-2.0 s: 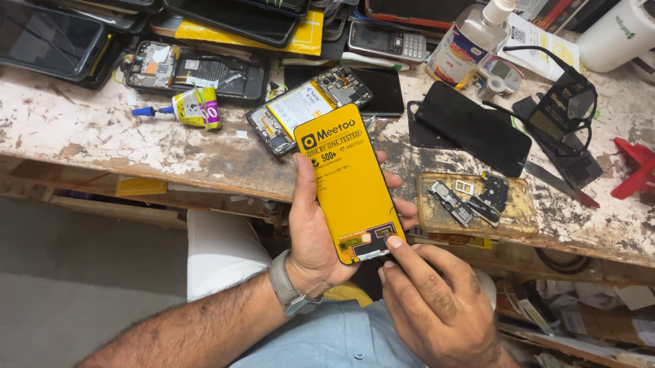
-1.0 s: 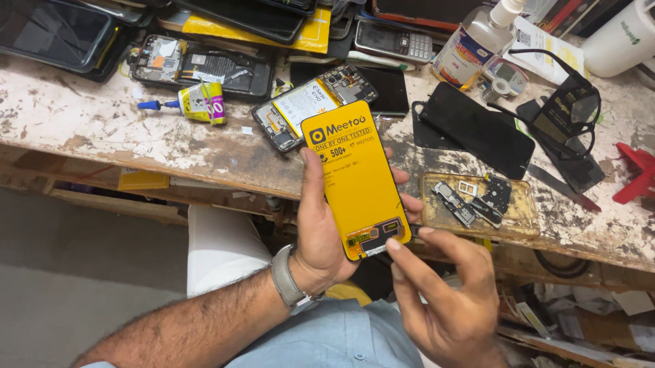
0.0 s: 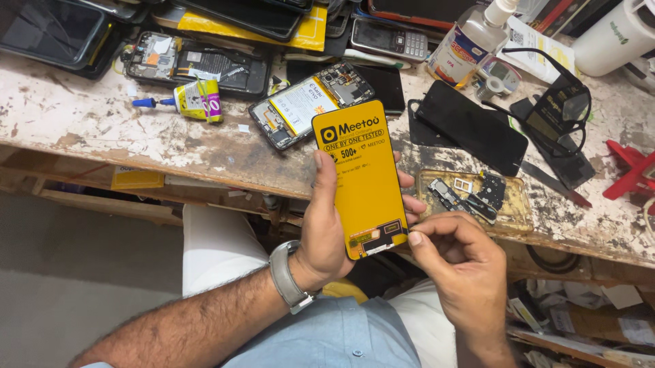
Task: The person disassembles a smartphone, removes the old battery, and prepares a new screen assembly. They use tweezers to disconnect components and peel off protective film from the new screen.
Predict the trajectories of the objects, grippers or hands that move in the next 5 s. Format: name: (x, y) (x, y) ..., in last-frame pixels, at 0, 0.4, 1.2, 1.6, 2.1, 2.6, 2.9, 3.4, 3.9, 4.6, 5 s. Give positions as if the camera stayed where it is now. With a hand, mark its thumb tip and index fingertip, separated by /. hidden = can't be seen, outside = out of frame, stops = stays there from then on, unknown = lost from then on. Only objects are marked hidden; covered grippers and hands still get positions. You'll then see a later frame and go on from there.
yellow Meetoo phone screen assembly: (360, 179) (364, 180) (368, 191) (368, 189) (367, 197) (365, 208) (366, 204) (360, 213) (344, 216) stops
left hand: (312, 154)/(393, 155) (312, 144)/(394, 157) (319, 153)/(398, 164) (339, 154)/(397, 168) (352, 162)/(399, 180) (353, 172)/(395, 184) (352, 174)/(391, 197) (348, 178)/(384, 201) (334, 180)/(376, 194) (332, 176)/(376, 193) (332, 172)/(379, 186)
right hand: (416, 237)/(417, 234) (422, 236)/(421, 237) (429, 219)/(431, 212) (419, 216)/(420, 226) (475, 198)/(465, 211) (532, 177)/(522, 186) (407, 217)/(403, 214) (407, 217)/(405, 226) (509, 137)/(499, 157) (647, 95)/(632, 103) (409, 173)/(396, 184)

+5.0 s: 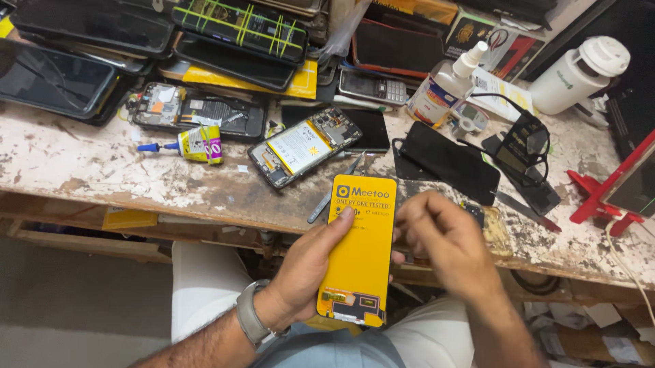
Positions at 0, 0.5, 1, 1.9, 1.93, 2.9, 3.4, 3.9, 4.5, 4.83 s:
yellow Meetoo phone screen assembly: (357, 249) (361, 249) (362, 255) (364, 249) (364, 250) (365, 251) (365, 249) (371, 261) (367, 264) (364, 263)
left hand: (346, 211)/(387, 222) (349, 222)/(380, 246) (350, 224)/(382, 245) (353, 216)/(389, 232) (353, 216)/(389, 231) (355, 217)/(390, 230) (354, 219)/(386, 237) (373, 245)/(386, 245) (367, 248)/(382, 249) (358, 245)/(378, 259)
right hand: (412, 208)/(401, 219) (401, 229)/(395, 234) (404, 233)/(404, 239) (414, 226)/(411, 233) (415, 226)/(412, 233) (524, 188)/(517, 202) (413, 225)/(405, 217) (413, 236)/(414, 236) (406, 236)/(410, 239) (424, 231)/(421, 233)

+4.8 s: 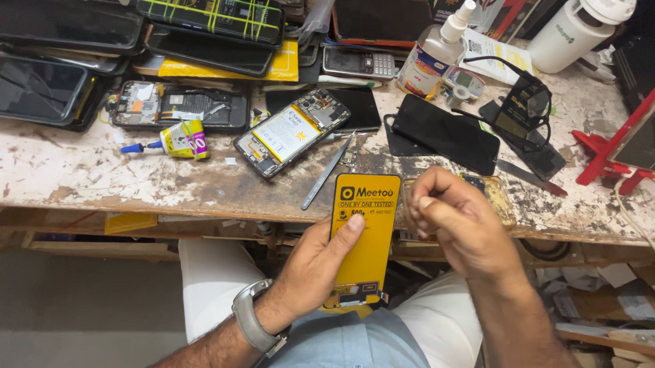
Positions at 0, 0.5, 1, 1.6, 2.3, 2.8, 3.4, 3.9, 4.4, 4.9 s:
yellow Meetoo phone screen assembly: (362, 240) (356, 244) (356, 244) (354, 255) (352, 260) (355, 263) (357, 252) (355, 257) (358, 257) (361, 262)
left hand: (354, 222)/(378, 234) (345, 202)/(388, 215) (343, 201)/(388, 209) (340, 208)/(387, 222) (340, 212)/(387, 234) (343, 213)/(390, 238) (344, 222)/(383, 227) (344, 229)/(382, 238) (355, 241)/(379, 252) (366, 251)/(362, 268)
right hand: (421, 201)/(419, 204) (470, 170)/(465, 176) (401, 205)/(392, 167) (400, 199)/(395, 177) (401, 191)/(392, 179) (408, 190)/(395, 182) (403, 203)/(400, 204) (416, 184)/(417, 193) (414, 208)/(411, 199) (411, 227)/(413, 213)

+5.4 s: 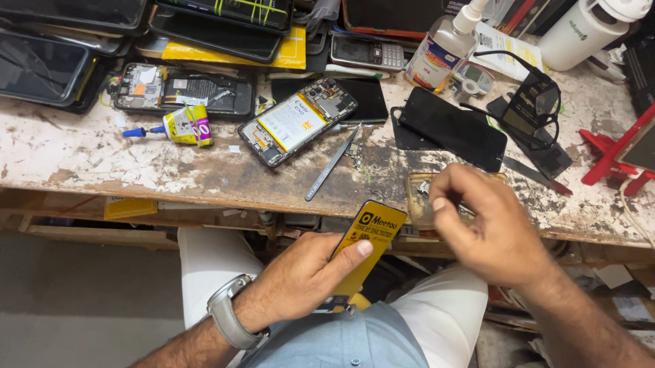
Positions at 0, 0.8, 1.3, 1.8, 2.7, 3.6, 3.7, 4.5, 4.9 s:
yellow Meetoo phone screen assembly: (361, 257) (353, 257) (348, 264) (349, 262) (343, 265) (363, 218) (363, 218) (365, 222) (355, 225)
left hand: (364, 246)/(363, 262) (352, 232)/(383, 250) (356, 248)/(365, 268) (354, 250)/(354, 265) (346, 240)/(373, 266) (340, 181)/(388, 191) (341, 183)/(388, 192) (366, 214)/(374, 218) (346, 206)/(377, 213)
right hand: (440, 206)/(442, 204) (416, 215)/(410, 209) (415, 228)/(417, 214) (407, 228)/(412, 218) (440, 199)/(441, 205) (414, 189)/(423, 165) (411, 190)/(422, 167) (394, 198)/(412, 175) (395, 194)/(419, 175)

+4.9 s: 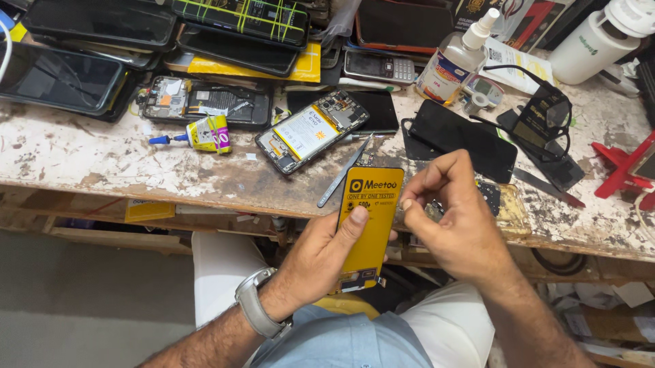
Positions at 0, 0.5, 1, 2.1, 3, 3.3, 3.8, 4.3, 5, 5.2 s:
yellow Meetoo phone screen assembly: (366, 229) (357, 227) (341, 179) (336, 177) (337, 180) (338, 181) (336, 181) (335, 184) (340, 184) (342, 185)
left hand: (359, 211)/(388, 218) (334, 186)/(384, 202) (293, 148)/(363, 152) (287, 157)/(359, 152) (287, 162)/(363, 158) (287, 162)/(363, 157) (291, 165)/(359, 158) (288, 166)/(360, 159) (289, 175)/(365, 161) (292, 174)/(367, 159)
right hand: (406, 201)/(429, 182) (435, 184)/(449, 181) (408, 235)/(414, 227) (372, 245)/(373, 236) (375, 249)/(379, 236) (375, 251)/(377, 243) (369, 251)/(369, 236) (380, 248)/(385, 240) (386, 247)/(392, 240) (389, 248)/(393, 240)

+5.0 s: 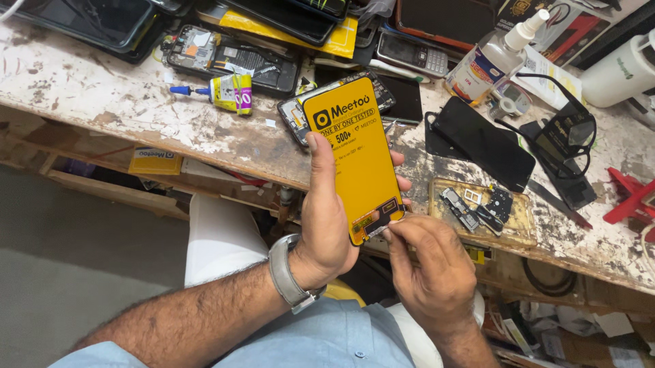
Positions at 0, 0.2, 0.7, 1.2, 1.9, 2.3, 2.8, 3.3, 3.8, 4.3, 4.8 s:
yellow Meetoo phone screen assembly: (355, 159) (357, 160) (354, 164) (363, 167) (373, 172) (368, 164) (368, 167) (374, 169) (372, 171) (382, 177) (373, 169)
left hand: (306, 140)/(383, 141) (309, 140)/(385, 139) (304, 142)/(383, 141) (317, 139)/(389, 142) (332, 140)/(397, 150) (327, 138)/(393, 142) (326, 136)/(392, 143) (335, 137)/(400, 147) (323, 133)/(394, 144) (339, 138)/(405, 147) (323, 133)/(396, 141)
right hand: (389, 232)/(397, 223) (391, 232)/(398, 224) (388, 235)/(400, 230) (390, 244)/(391, 235) (393, 245)/(399, 242) (391, 243)/(401, 244) (389, 240)/(402, 243) (399, 249)/(398, 249) (403, 244)/(431, 252) (412, 249)/(416, 257) (421, 248)/(431, 252)

